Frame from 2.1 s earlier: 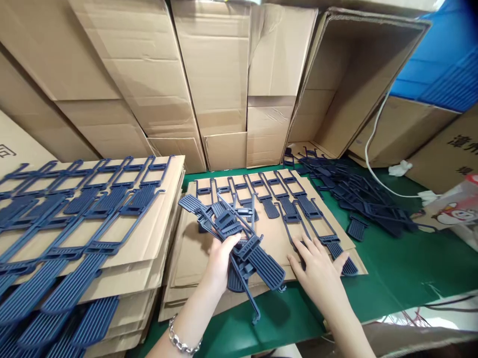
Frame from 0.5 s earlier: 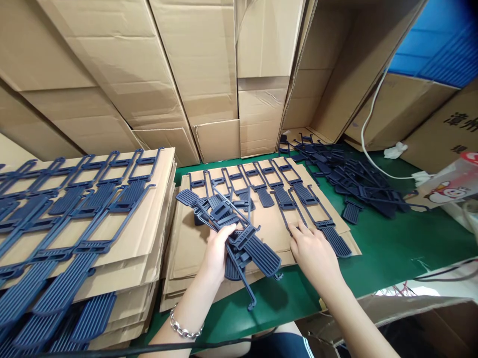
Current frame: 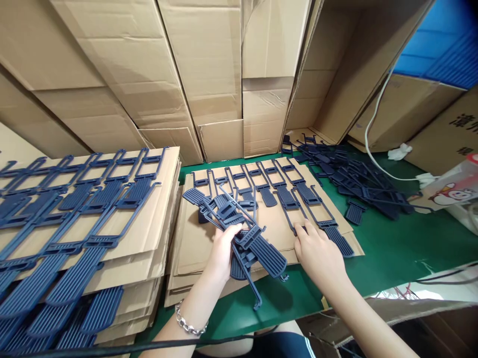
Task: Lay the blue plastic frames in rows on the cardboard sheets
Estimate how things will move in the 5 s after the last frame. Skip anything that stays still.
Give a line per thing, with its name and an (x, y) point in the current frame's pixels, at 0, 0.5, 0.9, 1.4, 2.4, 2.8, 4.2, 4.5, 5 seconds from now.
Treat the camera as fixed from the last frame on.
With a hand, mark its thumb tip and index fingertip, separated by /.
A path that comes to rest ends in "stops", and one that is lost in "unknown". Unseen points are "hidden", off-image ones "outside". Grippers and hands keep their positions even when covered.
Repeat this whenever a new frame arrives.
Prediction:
bunch of blue plastic frames: (238, 229) (230, 221) (227, 221) stops
blue plastic frame: hidden (247, 231) (252, 229) (272, 223) (291, 238) (286, 242) (276, 235) (275, 233) (277, 231)
left hand: (240, 224)/(235, 220) (240, 221)/(234, 215) (233, 220)/(221, 200) (238, 221)/(222, 204) (235, 220)/(220, 204) (233, 220)/(223, 207) (235, 220)/(227, 210) stops
right hand: (301, 237)/(297, 224) (248, 257)/(253, 224) (256, 245)/(255, 224) (279, 241)/(278, 225) (295, 253)/(293, 245) (292, 257)/(290, 243) (277, 249)/(282, 236) (277, 245)/(281, 234) (281, 244)/(284, 232)

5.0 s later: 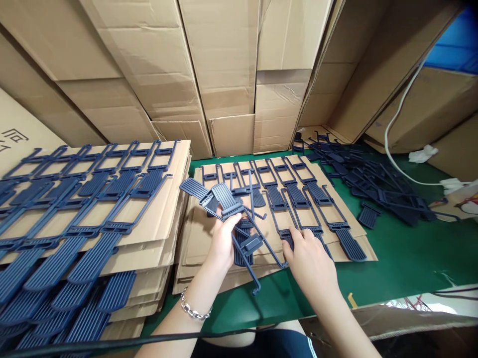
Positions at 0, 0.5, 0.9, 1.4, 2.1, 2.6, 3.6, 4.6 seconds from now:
bunch of blue plastic frames: (232, 214) (232, 214) (242, 221) (236, 225) (226, 223) (226, 219) stops
blue plastic frame: hidden hidden (249, 228) (245, 222) (286, 236) (267, 243) (265, 245) (266, 235)
left hand: (241, 215)/(234, 203) (242, 215)/(239, 207) (254, 231)/(251, 206) (231, 205)/(232, 192) (229, 217)/(234, 195) (229, 213)/(232, 192) (227, 212)/(225, 189) (232, 209)/(232, 193)
right hand: (289, 242)/(292, 230) (294, 240)/(295, 228) (266, 210)/(250, 199) (251, 186)/(242, 189) (285, 269)/(284, 262) (275, 272)/(272, 277) (277, 277)/(266, 273) (274, 273)/(262, 277)

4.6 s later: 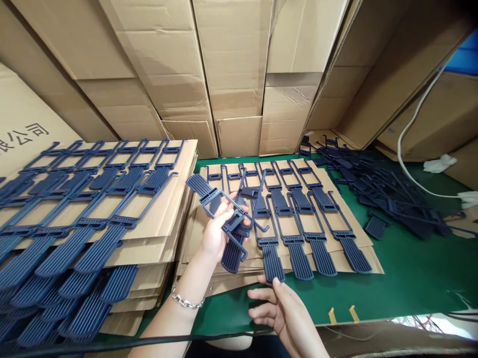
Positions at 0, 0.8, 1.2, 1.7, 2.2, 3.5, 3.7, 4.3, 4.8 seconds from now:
blue plastic frame: hidden hidden hidden hidden hidden (345, 220) (318, 229) (241, 269) (245, 254)
blue plastic frame: hidden hidden hidden hidden hidden (207, 292) (179, 267) (164, 254) (174, 252)
left hand: (235, 210)/(236, 194) (237, 211)/(239, 195) (238, 211)/(240, 195) (240, 214)/(241, 196) (242, 215)/(243, 198) (196, 280)/(214, 247) (174, 264)/(176, 231) (161, 255)/(145, 224) (169, 252)/(159, 223)
right hand: (274, 277)/(262, 280) (272, 277)/(259, 277) (270, 285)/(259, 285) (302, 281)/(295, 279) (300, 287)/(293, 279) (393, 237)/(389, 238) (342, 263)/(340, 256) (248, 308)/(252, 285) (251, 287)/(256, 268)

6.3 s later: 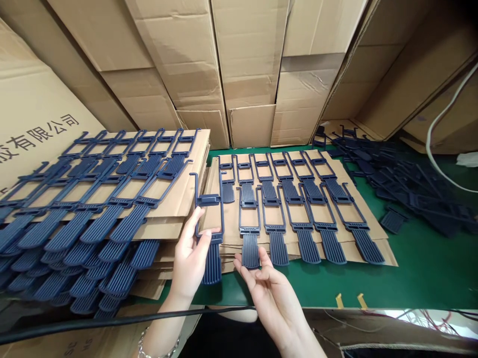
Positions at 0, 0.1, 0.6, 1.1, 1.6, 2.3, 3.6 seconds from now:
blue plastic frame: (211, 231) (211, 231) (217, 236) (219, 236) (223, 232) (223, 236) (226, 229)
left hand: (209, 230)/(200, 208) (210, 229)/(202, 208) (215, 232)/(209, 210) (214, 235)/(213, 212) (221, 228)/(219, 205) (229, 243)/(222, 210) (228, 246)/(237, 229)
right hand: (259, 273)/(258, 250) (259, 272)/(258, 249) (259, 275)/(259, 250) (263, 273)/(261, 249) (264, 293)/(261, 296) (229, 275)/(227, 254) (230, 269)/(225, 286)

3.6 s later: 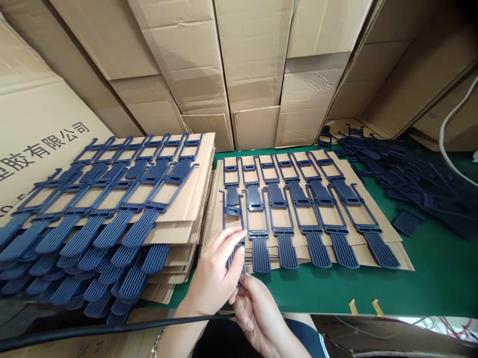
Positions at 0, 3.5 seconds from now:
blue plastic frame: (235, 233) (261, 249)
cardboard sheet: (297, 210) (327, 212)
left hand: (238, 250)/(246, 233) (229, 225)/(235, 218)
right hand: (239, 273)/(235, 290) (419, 236)/(410, 225)

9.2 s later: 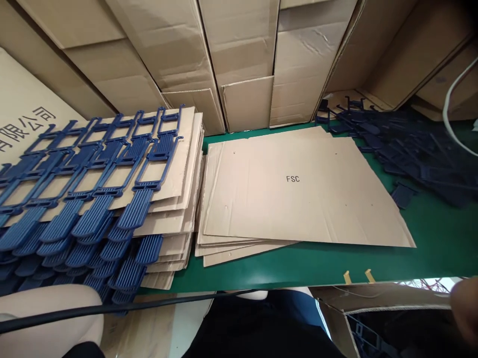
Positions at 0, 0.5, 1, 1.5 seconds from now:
cardboard sheet marked FSC: (295, 187) (295, 187) (289, 189) (285, 185)

